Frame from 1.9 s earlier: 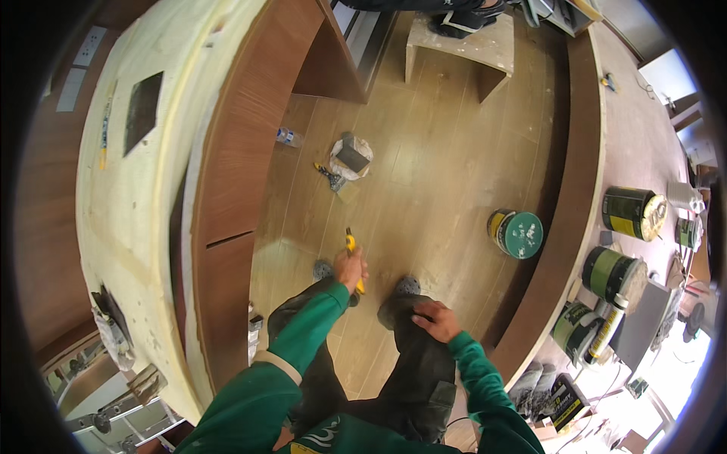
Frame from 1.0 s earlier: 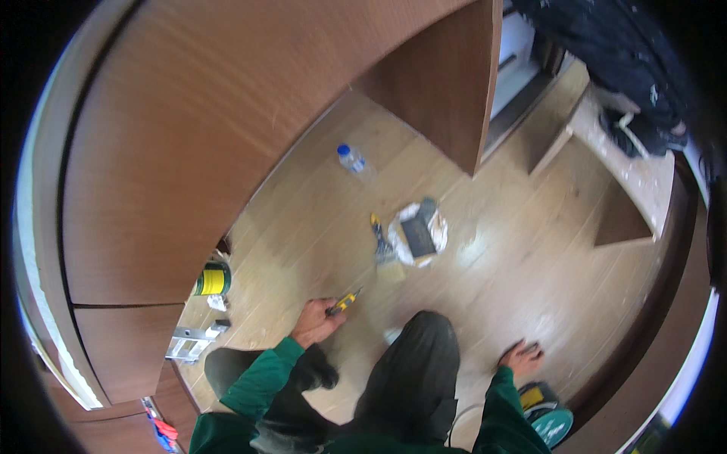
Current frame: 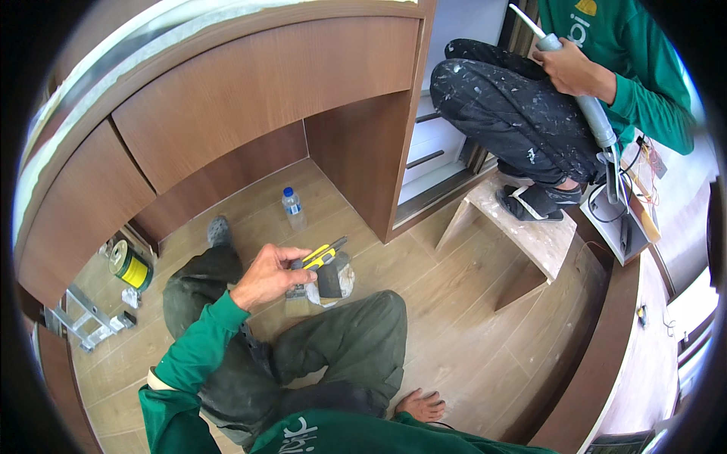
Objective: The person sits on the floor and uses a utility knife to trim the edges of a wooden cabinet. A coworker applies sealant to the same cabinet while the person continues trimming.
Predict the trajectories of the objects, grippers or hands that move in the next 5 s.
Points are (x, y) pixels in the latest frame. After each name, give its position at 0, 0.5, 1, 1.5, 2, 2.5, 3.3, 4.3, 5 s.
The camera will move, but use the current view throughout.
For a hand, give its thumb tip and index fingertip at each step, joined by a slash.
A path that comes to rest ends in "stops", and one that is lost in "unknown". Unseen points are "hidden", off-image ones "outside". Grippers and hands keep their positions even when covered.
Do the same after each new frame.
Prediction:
yellow and black utility knife: (320, 257) (295, 261) (253, 253) (264, 271) (272, 280) (335, 266) (440, 94) (466, 68) (479, 66)
left hand: (314, 278)/(319, 258) (291, 264)/(296, 254) (248, 255)/(255, 247) (257, 277)/(260, 265) (213, 276)/(202, 279) (220, 279)/(200, 279) (227, 269)/(208, 270) stops
right hand: (424, 392)/(444, 396) (425, 389)/(445, 392) (427, 346)/(444, 341) (271, 262)/(261, 257) (278, 272)/(269, 252) (339, 252)/(340, 234) (427, 77)/(433, 86) (451, 36)/(450, 40) (444, 54)/(451, 42)

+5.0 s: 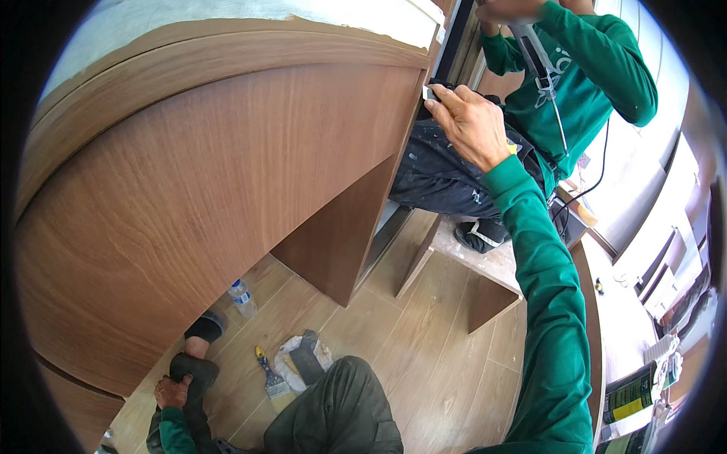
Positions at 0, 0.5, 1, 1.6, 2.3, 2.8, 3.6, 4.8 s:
right hand: (429, 105)/(434, 90) (429, 98)/(434, 82) (426, 96)/(431, 80) (425, 94)/(433, 81) (422, 95)/(430, 80) (424, 90)/(438, 83) (423, 99)/(435, 90) (424, 95)/(435, 86)

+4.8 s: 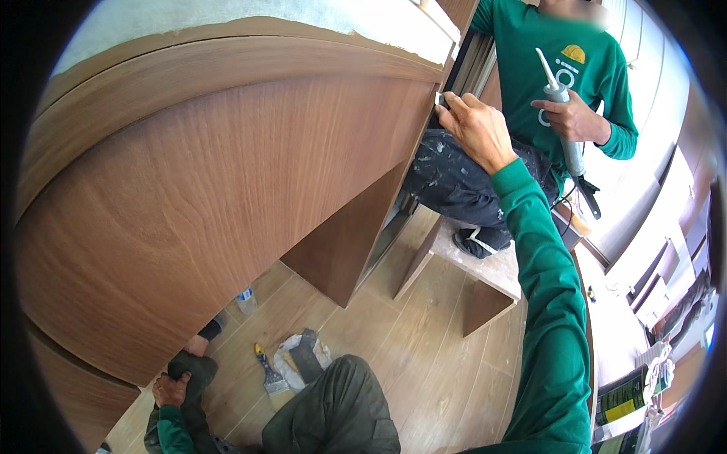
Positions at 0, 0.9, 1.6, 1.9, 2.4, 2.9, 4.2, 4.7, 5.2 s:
yellow and black utility knife: (476, 126) (495, 136) (439, 251) (384, 368) (407, 370) (439, 331) (466, 147) (460, 159) (461, 156)
left hand: (187, 375)/(166, 379) (189, 374)/(168, 377) (189, 376)/(168, 380) (187, 371)/(165, 373) (295, 329)/(275, 305) (447, 183)/(409, 121) (182, 340)/(165, 341) stops
right hand: (439, 108)/(450, 99) (465, 100)/(476, 106) (424, 208)/(415, 211) (377, 342)/(371, 338) (396, 363)/(402, 354) (436, 311)/(428, 314) (443, 126)/(438, 118) (436, 136)/(431, 128) (436, 136)/(432, 128)

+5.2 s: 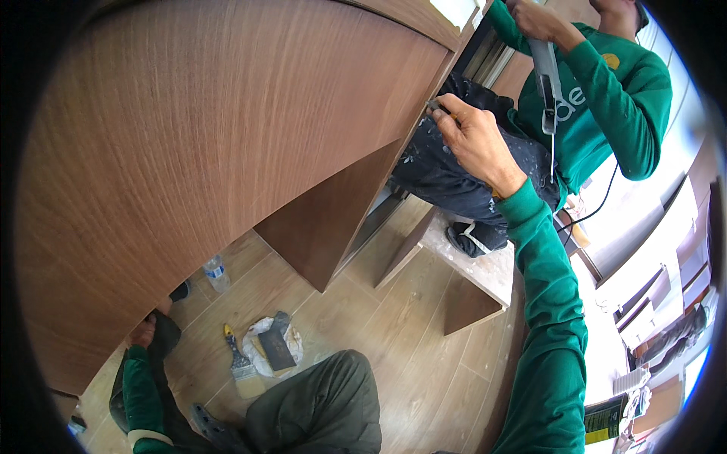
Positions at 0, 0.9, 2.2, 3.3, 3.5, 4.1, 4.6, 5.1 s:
yellow and black utility knife: (463, 144) (456, 155) (447, 164) (451, 164) (447, 171) (456, 154) (448, 178) (464, 140)
right hand: (437, 117)/(433, 108) (432, 125)/(428, 118) (424, 137)/(422, 131) (426, 141)/(420, 132) (425, 143)/(419, 134) (430, 118)/(440, 127) (434, 140)/(437, 141) (444, 98)/(444, 103)

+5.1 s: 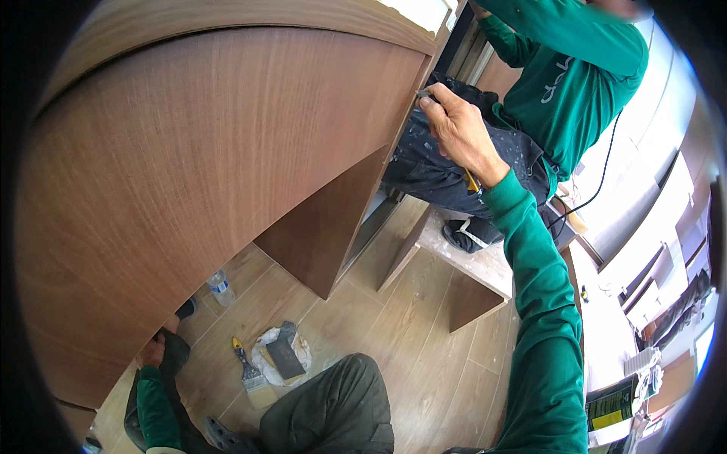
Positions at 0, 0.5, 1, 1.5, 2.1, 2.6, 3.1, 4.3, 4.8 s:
yellow and black utility knife: (449, 140) (449, 145) (446, 145) (440, 158) (444, 159) (438, 171) (440, 170) (473, 106) (472, 100)
right hand: (426, 101)/(427, 105) (419, 109)/(420, 107) (420, 115)/(419, 111) (414, 125)/(412, 122) (417, 131)/(414, 125) (412, 138)/(411, 137) (420, 137)/(417, 140) (435, 92)/(440, 72) (434, 88)/(438, 68)

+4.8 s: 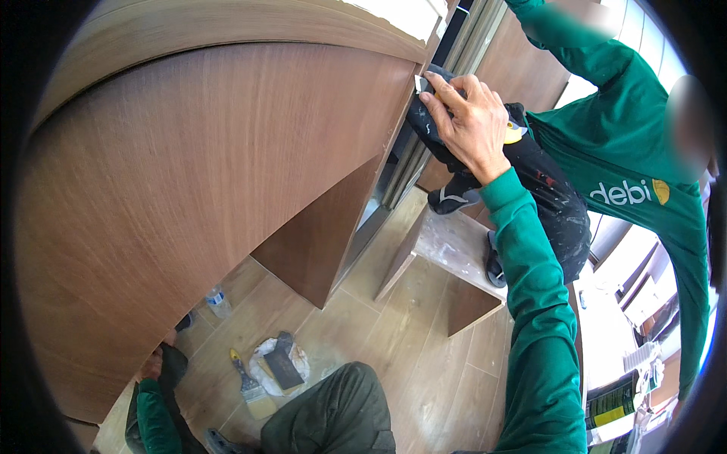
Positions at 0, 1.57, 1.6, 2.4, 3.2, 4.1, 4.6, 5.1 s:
yellow and black utility knife: (466, 111) (375, 390) (376, 386) (371, 388) stops
left hand: (159, 345)/(147, 350) (161, 346)/(147, 342) (162, 347)/(148, 343) (160, 354)/(144, 353) (160, 359)/(143, 357) stops
right hand: (426, 100)/(430, 78) (366, 366)/(358, 372) (366, 365)/(358, 372) (361, 373)/(360, 381) (359, 374)/(362, 382) stops

